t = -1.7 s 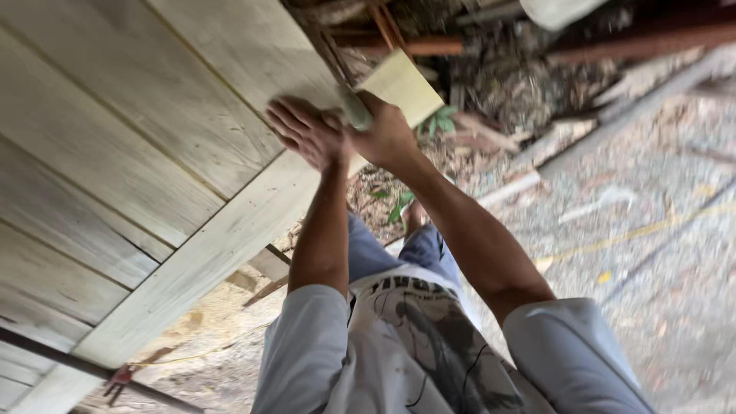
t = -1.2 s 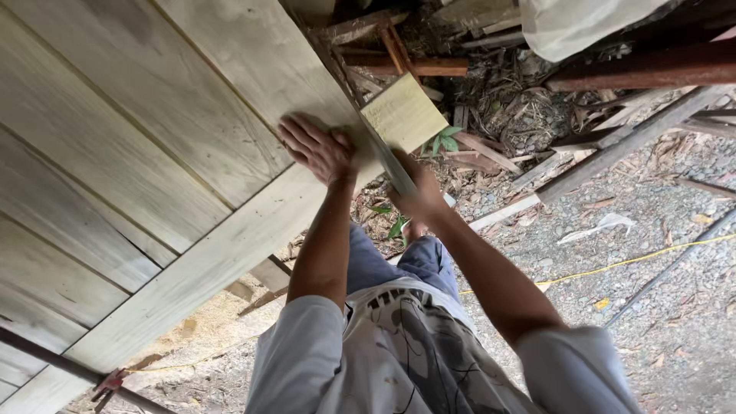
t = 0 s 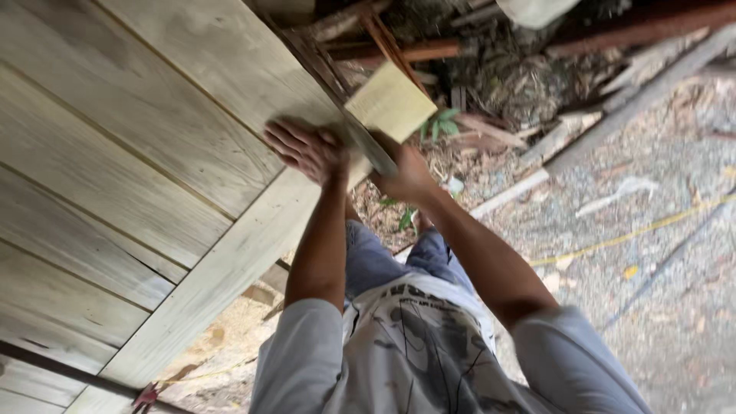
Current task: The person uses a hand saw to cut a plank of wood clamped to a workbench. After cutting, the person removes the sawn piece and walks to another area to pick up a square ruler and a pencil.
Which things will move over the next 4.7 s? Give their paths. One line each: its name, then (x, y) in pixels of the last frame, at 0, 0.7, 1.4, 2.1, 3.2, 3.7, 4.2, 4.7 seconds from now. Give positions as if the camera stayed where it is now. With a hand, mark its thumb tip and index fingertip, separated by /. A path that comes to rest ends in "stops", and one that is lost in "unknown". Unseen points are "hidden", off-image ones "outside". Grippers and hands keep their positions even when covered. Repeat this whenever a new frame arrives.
hand saw with gray-green handle: (354, 127) (351, 119) (433, 229) (359, 129) (345, 132) (468, 262) (390, 159) (409, 185)
left hand: (316, 122)/(274, 117) (321, 131)/(276, 127) (323, 126)/(277, 122) (332, 146)/(295, 133) (334, 156)/(296, 139) (334, 156)/(296, 140) (336, 149)/(297, 130) (336, 156)/(299, 139)
right hand: (386, 180)/(382, 138) (380, 193)/(383, 152) (469, 288)/(460, 235) (379, 179)/(379, 141) (351, 155)/(349, 120) (490, 311)/(488, 265) (414, 208)/(415, 167) (429, 235)/(429, 192)

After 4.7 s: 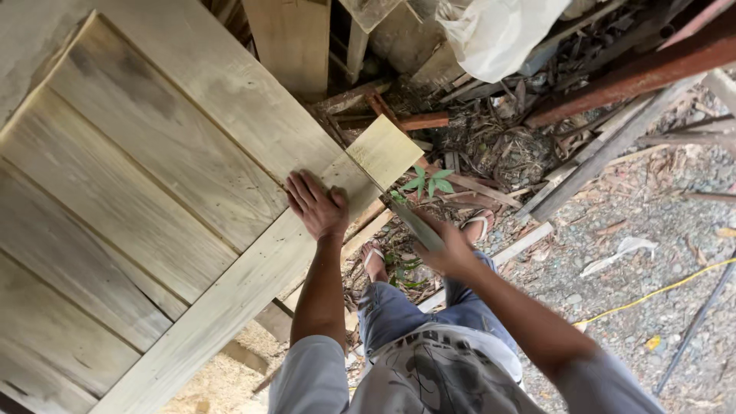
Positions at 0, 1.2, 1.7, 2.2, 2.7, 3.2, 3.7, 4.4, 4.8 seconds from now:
hand saw with gray-green handle: (391, 202) (427, 247) (472, 285) (402, 217) (358, 169) (357, 162) (383, 185) (355, 155) (437, 243)
right hand: (411, 250)/(409, 209) (452, 291)/(450, 250) (503, 337)/(494, 293) (438, 273)/(433, 231) (387, 220)/(388, 184) (382, 207)/(379, 171) (407, 227)/(399, 190) (377, 200)/(377, 164) (488, 327)/(481, 280)

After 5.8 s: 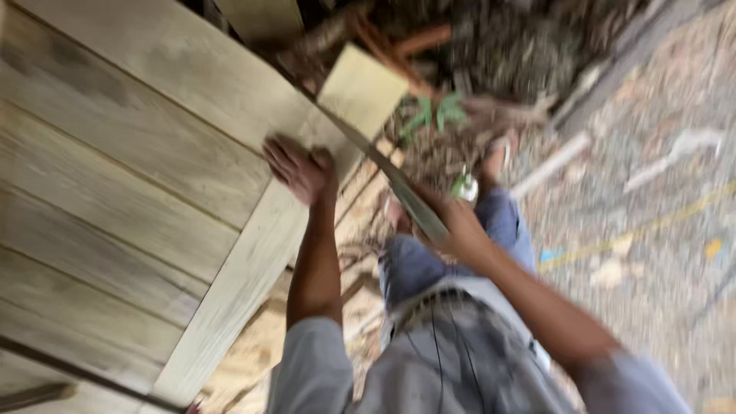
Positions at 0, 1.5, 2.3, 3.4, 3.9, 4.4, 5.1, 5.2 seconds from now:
hand saw with gray-green handle: (377, 159) (432, 204) (353, 145) (434, 190) (473, 219) (479, 213) (466, 218) (418, 168)
left hand: (312, 143)/(275, 131) (317, 152)/(282, 140) (320, 149)/(282, 137) (318, 147)/(285, 139) (321, 152)/(294, 139) (327, 152)/(301, 138) stops
right hand: (422, 237)/(416, 185) (482, 275)/(472, 228) (374, 177)/(369, 150) (469, 236)/(464, 202) (541, 301)/(532, 262) (537, 295)/(531, 257) (527, 293)/(518, 256) (468, 245)/(462, 209)

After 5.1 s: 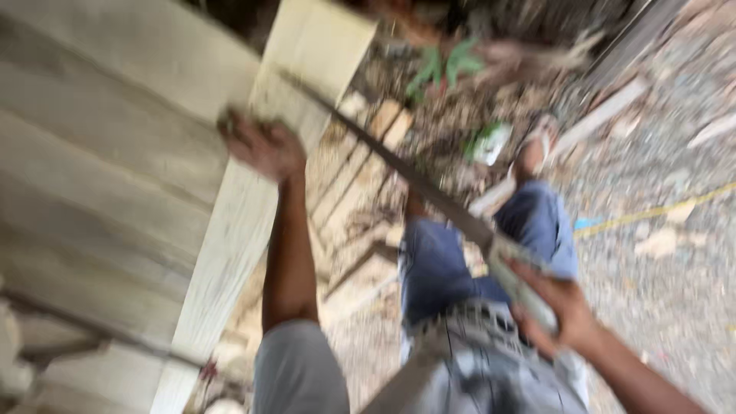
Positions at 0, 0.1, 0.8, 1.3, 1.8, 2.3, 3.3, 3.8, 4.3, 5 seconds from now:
hand saw with gray-green handle: (431, 193) (367, 133) (287, 75) (331, 106) (381, 143) (286, 101) (320, 117) (486, 211) (461, 238) (426, 213)
left hand: (264, 117)/(230, 103) (263, 117)/(228, 102) (269, 107)/(235, 96) (268, 119)/(233, 105) (270, 122)/(233, 110) (269, 121)/(227, 112) (273, 117)/(232, 107) (271, 101)/(232, 89) (270, 108)/(233, 98) (269, 112)/(230, 102)
right hand: (505, 288)/(495, 241) (434, 228)/(425, 183) (360, 154)/(348, 112) (408, 196)/(393, 150) (455, 228)/(441, 182) (323, 147)/(306, 102) (371, 171)/(356, 125) (561, 296)/(566, 246) (574, 396)/(570, 335) (510, 321)/(509, 270)

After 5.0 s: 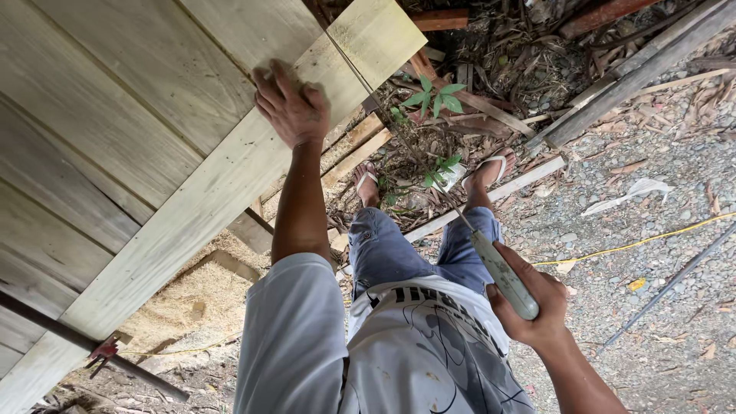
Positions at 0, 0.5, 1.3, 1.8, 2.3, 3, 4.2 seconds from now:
hand saw with gray-green handle: (446, 195) (447, 205) (425, 175) (399, 128) (353, 78) (395, 147) (357, 90)
right hand: (498, 288)/(506, 247) (494, 297)/(503, 254) (461, 260)/(466, 212) (433, 218)/(440, 171) (383, 156)/(392, 113) (433, 221)/(436, 172) (380, 161)/(385, 100)

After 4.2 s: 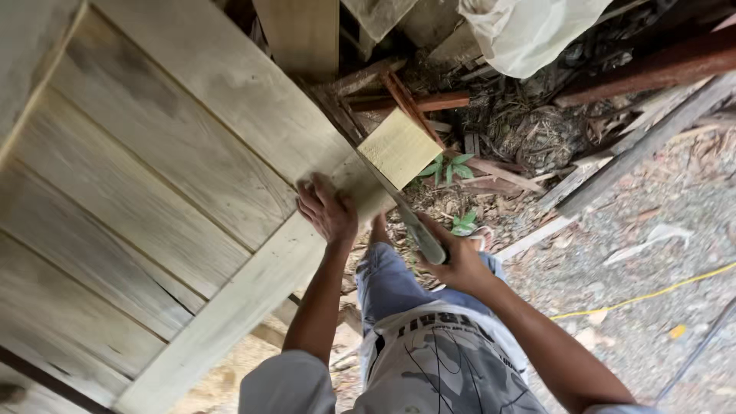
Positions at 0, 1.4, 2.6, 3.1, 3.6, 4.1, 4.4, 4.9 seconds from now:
hand saw with gray-green handle: (391, 191) (438, 202) (409, 223) (419, 194) (449, 215) (457, 244) (398, 176) (405, 192)
left hand: (340, 180)/(313, 162) (479, 252)/(468, 255) (424, 198)/(417, 200) (461, 237)/(451, 237) (484, 255)/(472, 253) (500, 272)/(494, 260) (409, 174)/(409, 167) (417, 198)/(426, 174)
right hand: (415, 249)/(416, 199) (500, 310)/(494, 258) (444, 262)/(441, 217) (480, 286)/(471, 238) (517, 315)/(502, 261) (528, 352)/(514, 293) (422, 223)/(420, 184) (432, 243)/(428, 206)

